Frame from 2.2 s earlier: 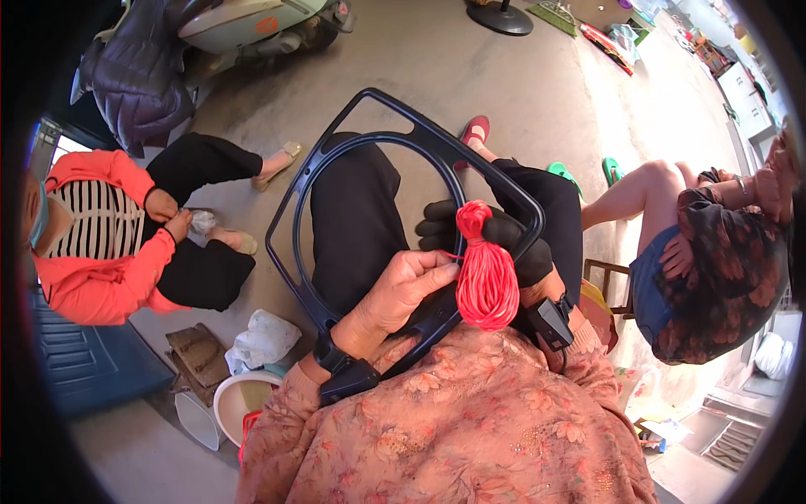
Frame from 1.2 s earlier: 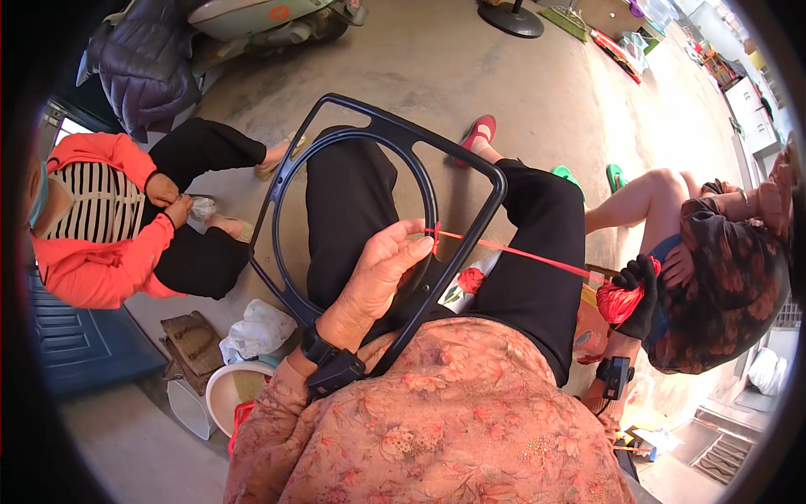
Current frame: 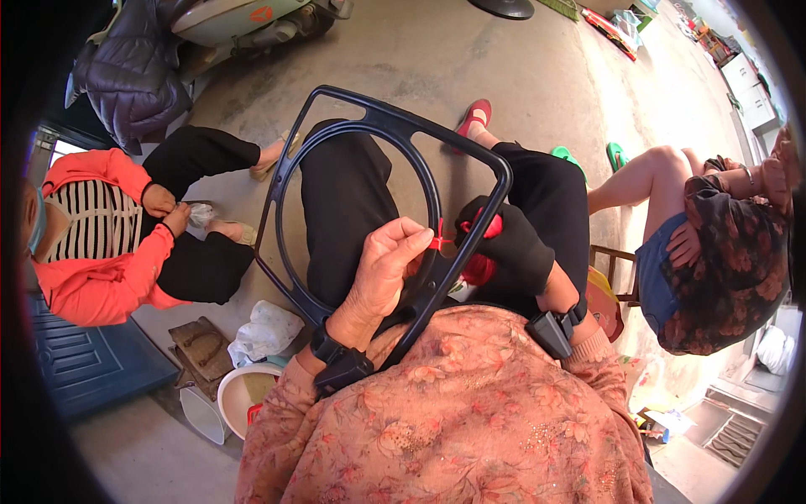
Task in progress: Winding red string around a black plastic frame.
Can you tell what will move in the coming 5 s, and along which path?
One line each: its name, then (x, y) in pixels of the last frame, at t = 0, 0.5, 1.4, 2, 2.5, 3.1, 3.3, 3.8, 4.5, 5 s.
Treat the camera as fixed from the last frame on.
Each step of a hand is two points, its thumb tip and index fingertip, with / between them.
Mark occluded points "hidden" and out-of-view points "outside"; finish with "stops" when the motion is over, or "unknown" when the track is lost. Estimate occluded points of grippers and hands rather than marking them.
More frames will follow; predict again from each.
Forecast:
black plastic frame with ring: (375, 224) (380, 223) (373, 225) (372, 227) (367, 229) (400, 216) (412, 210) (398, 214) (376, 218) (377, 224)
bundle of red string: (480, 253) (492, 267) (488, 267) (538, 272) (609, 286) (521, 199) (430, 218) (507, 255) (566, 208) (612, 286)
left hand: (427, 231)/(430, 241) (433, 232)/(435, 239) (436, 233)/(442, 241) (434, 237)/(445, 246) (406, 234)/(418, 238) (462, 254)/(471, 264) (472, 259)/(483, 264) (462, 259)/(472, 261) (451, 247)/(457, 258) (443, 242)/(448, 242)
right hand: (465, 244)/(463, 223) (467, 257)/(460, 241) (469, 274)/(467, 233) (545, 244)/(542, 218) (644, 250)/(633, 248) (532, 181)/(545, 165) (476, 173)/(451, 176) (501, 202)/(448, 199) (597, 184)/(581, 175) (627, 263)/(617, 243)

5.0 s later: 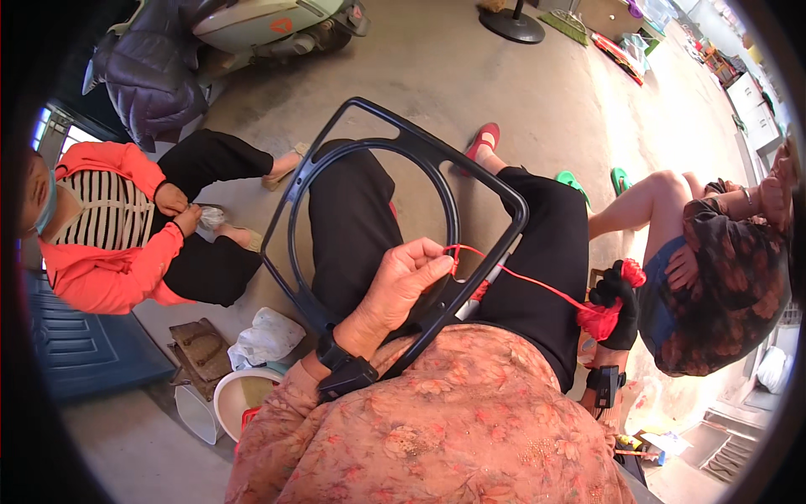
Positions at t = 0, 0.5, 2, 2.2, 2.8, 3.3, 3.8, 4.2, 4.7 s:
black plastic frame with ring: (385, 238) (386, 236) (404, 235) (393, 233) (386, 236) (384, 236) (386, 234) (396, 233) (394, 234)
bundle of red string: (608, 306) (491, 275) (488, 259) (467, 230) (583, 294) (481, 255) (491, 267) (439, 206) (488, 267)
left hand: (447, 259)/(452, 260) (440, 251)/(443, 264) (450, 265)/(458, 266) (440, 254)/(448, 262) (433, 243)/(438, 246) (424, 241)/(431, 252) (434, 247)/(437, 256) (449, 255)/(458, 266) (445, 264)/(458, 269)
right hand: (623, 285)/(615, 266) (485, 250)/(475, 239) (492, 217)/(440, 203) (502, 206)/(476, 196) (598, 261)/(586, 248) (468, 229)/(456, 215) (478, 240)/(474, 228) (472, 185)/(471, 178) (481, 224)/(450, 216)

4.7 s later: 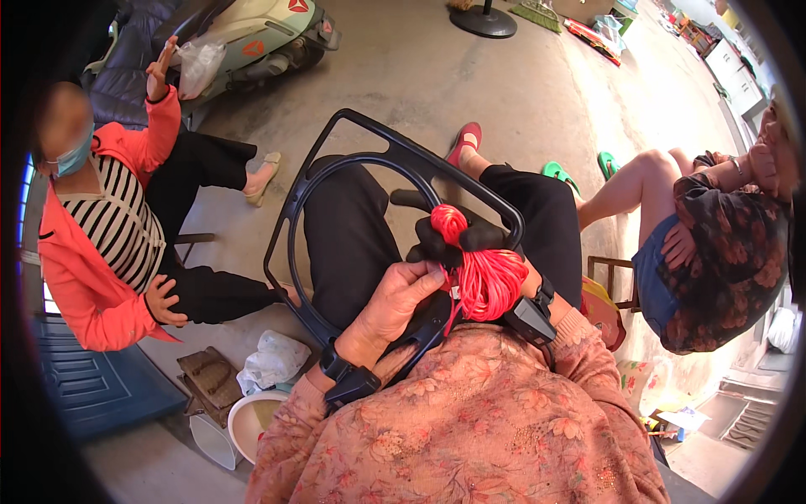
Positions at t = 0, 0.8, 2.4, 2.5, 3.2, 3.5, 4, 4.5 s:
black plastic frame with ring: (384, 247) (358, 257) (371, 254) (368, 255) (354, 258) (382, 255) (382, 253) (368, 257)
bundle of red string: (480, 270) (572, 272) (588, 251) (599, 246) (581, 233) (437, 220) (485, 286) (606, 263)
left hand: (438, 271)/(451, 275) (409, 256)/(415, 260) (426, 271)/(429, 280) (426, 274)/(429, 283) (421, 275)/(430, 282) (459, 289)/(467, 300) (458, 291)/(465, 302) (426, 272)/(437, 279)
right hand: (468, 229)/(438, 223) (603, 229)/(574, 222) (615, 228)/(603, 228) (621, 231)/(609, 232) (598, 210)/(596, 197) (475, 215)/(468, 203) (457, 261)/(429, 251) (630, 240)/(615, 234)

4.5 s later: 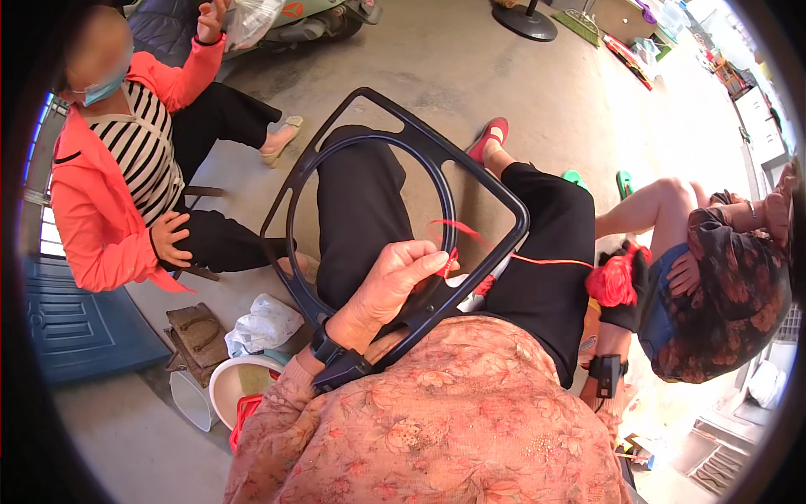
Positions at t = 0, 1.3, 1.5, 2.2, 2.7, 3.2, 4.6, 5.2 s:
black plastic frame with ring: (385, 231) (393, 233) (393, 232) (402, 230) (388, 229) stops
bundle of red string: (615, 277) (494, 283) (499, 274) (490, 265) (537, 227) (622, 302) (489, 268) (526, 285)
left hand: (442, 254)/(452, 263) (444, 252)/(449, 245) (443, 254)/(444, 257) (457, 270)/(467, 269) (438, 253)/(445, 262) (435, 243)/(438, 245) (446, 251)/(451, 263) (449, 251)/(451, 258)
right hand: (641, 259)/(627, 250) (477, 270)/(472, 258) (493, 248)/(480, 242) (495, 243)/(468, 233) (572, 214)/(555, 206) (644, 274)/(630, 266) (467, 278)/(464, 259) (495, 289)/(510, 254)

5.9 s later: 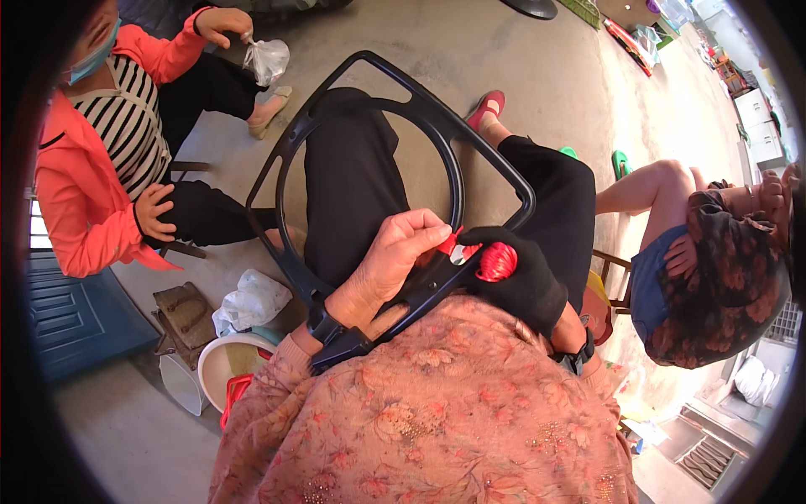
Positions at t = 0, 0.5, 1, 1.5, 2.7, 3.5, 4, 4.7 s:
black plastic frame with ring: (382, 202) (392, 196) (402, 195) (381, 194) (389, 190) (390, 193) (398, 189) (386, 190)
bundle of red string: (496, 262) (502, 208) (491, 240) (599, 227) (497, 238) (500, 248) (434, 181) (477, 207)
left hand: (445, 228)/(447, 238) (459, 234)/(459, 250) (462, 243)/(473, 236) (443, 220)/(454, 233) (442, 224)/(444, 229) (446, 221)/(447, 229) (458, 229)/(466, 232) (446, 218)/(455, 227)
right hand: (474, 285)/(470, 239) (507, 196)/(513, 179) (514, 190)/(451, 161) (632, 220)/(613, 201) (485, 219)/(482, 219) (488, 231)/(483, 222) (480, 153)/(466, 146) (478, 191)/(465, 168)

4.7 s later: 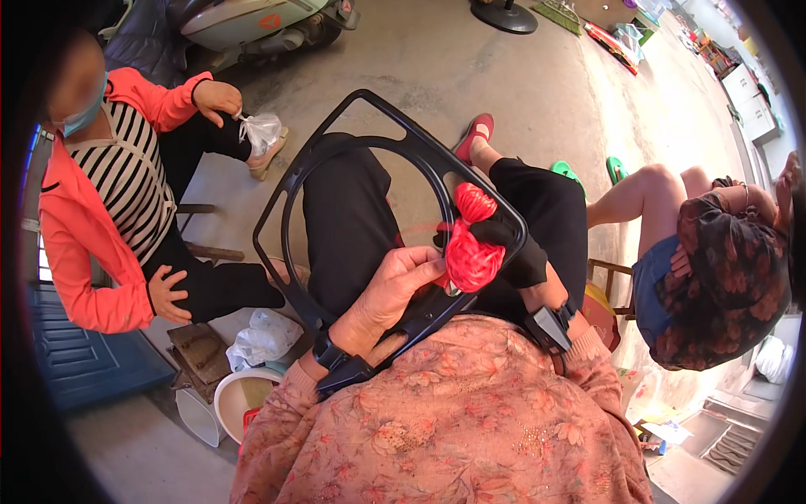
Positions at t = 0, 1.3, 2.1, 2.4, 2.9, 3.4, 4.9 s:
black plastic frame with ring: (382, 236) (382, 236) (383, 240) (385, 240) (391, 241) (401, 240) (394, 242)
bundle of red string: (472, 244) (489, 269) (513, 273) (566, 260) (538, 213) (469, 274) (594, 296)
left hand: (442, 258)/(452, 266) (434, 258)/(439, 267) (438, 260)/(451, 268) (434, 263)/(446, 271) (437, 267)/(436, 278) (443, 280)/(449, 274) (444, 255)/(447, 266)
right hand: (472, 229)/(458, 206) (469, 262)/(467, 252) (509, 237)/(497, 234) (559, 233)/(562, 224) (525, 222)/(543, 197) (459, 241)/(428, 224) (611, 268)/(592, 254)

